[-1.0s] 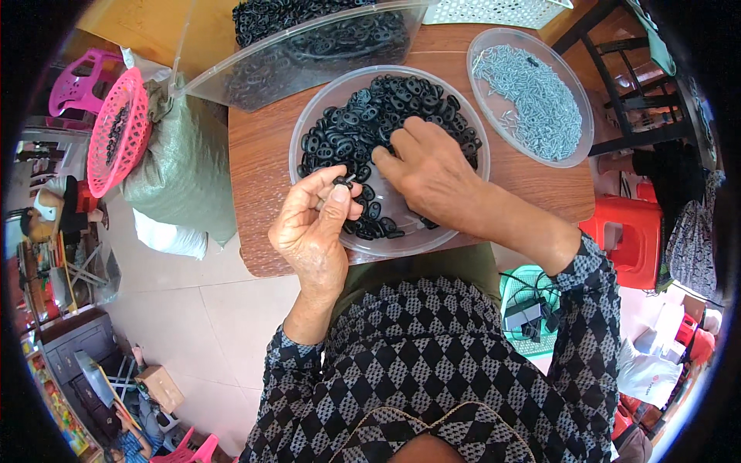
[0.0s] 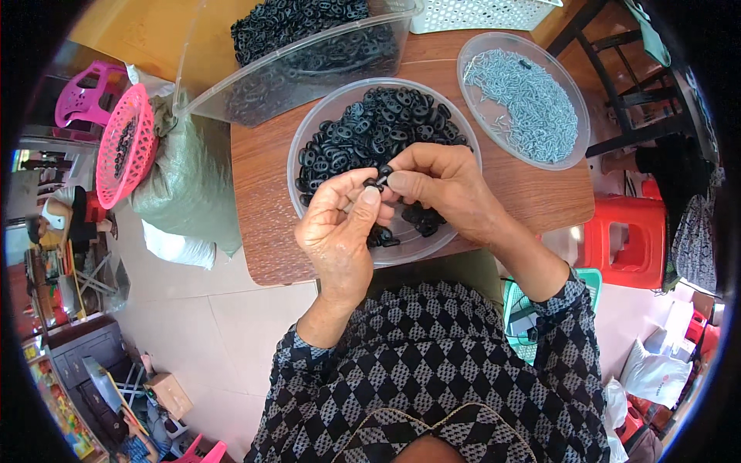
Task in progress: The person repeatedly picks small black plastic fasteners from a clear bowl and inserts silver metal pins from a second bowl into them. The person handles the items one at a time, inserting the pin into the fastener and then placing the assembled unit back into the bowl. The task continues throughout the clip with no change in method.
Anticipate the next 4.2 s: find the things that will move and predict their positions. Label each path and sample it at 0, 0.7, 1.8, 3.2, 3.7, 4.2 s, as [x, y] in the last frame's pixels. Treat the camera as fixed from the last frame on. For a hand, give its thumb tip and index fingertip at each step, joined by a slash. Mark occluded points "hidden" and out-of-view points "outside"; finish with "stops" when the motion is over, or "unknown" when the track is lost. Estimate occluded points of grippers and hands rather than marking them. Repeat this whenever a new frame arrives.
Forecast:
black plastic fastener half with metal pin: [372, 185] [368, 183] [376, 200] [387, 192] [392, 191] [392, 189]
black plastic fastener half: [384, 174] [392, 180] [391, 183] stops
left hand: [371, 187]/[368, 169] [371, 186]/[365, 170] [375, 199]/[374, 185] [383, 197]/[377, 178] [390, 196]/[387, 174] [382, 189]/[381, 174]
right hand: [394, 176]/[388, 181] [403, 178]/[396, 178] [403, 178]/[391, 173] [403, 194]/[396, 182] [408, 198]/[404, 182] [399, 210]/[400, 180]

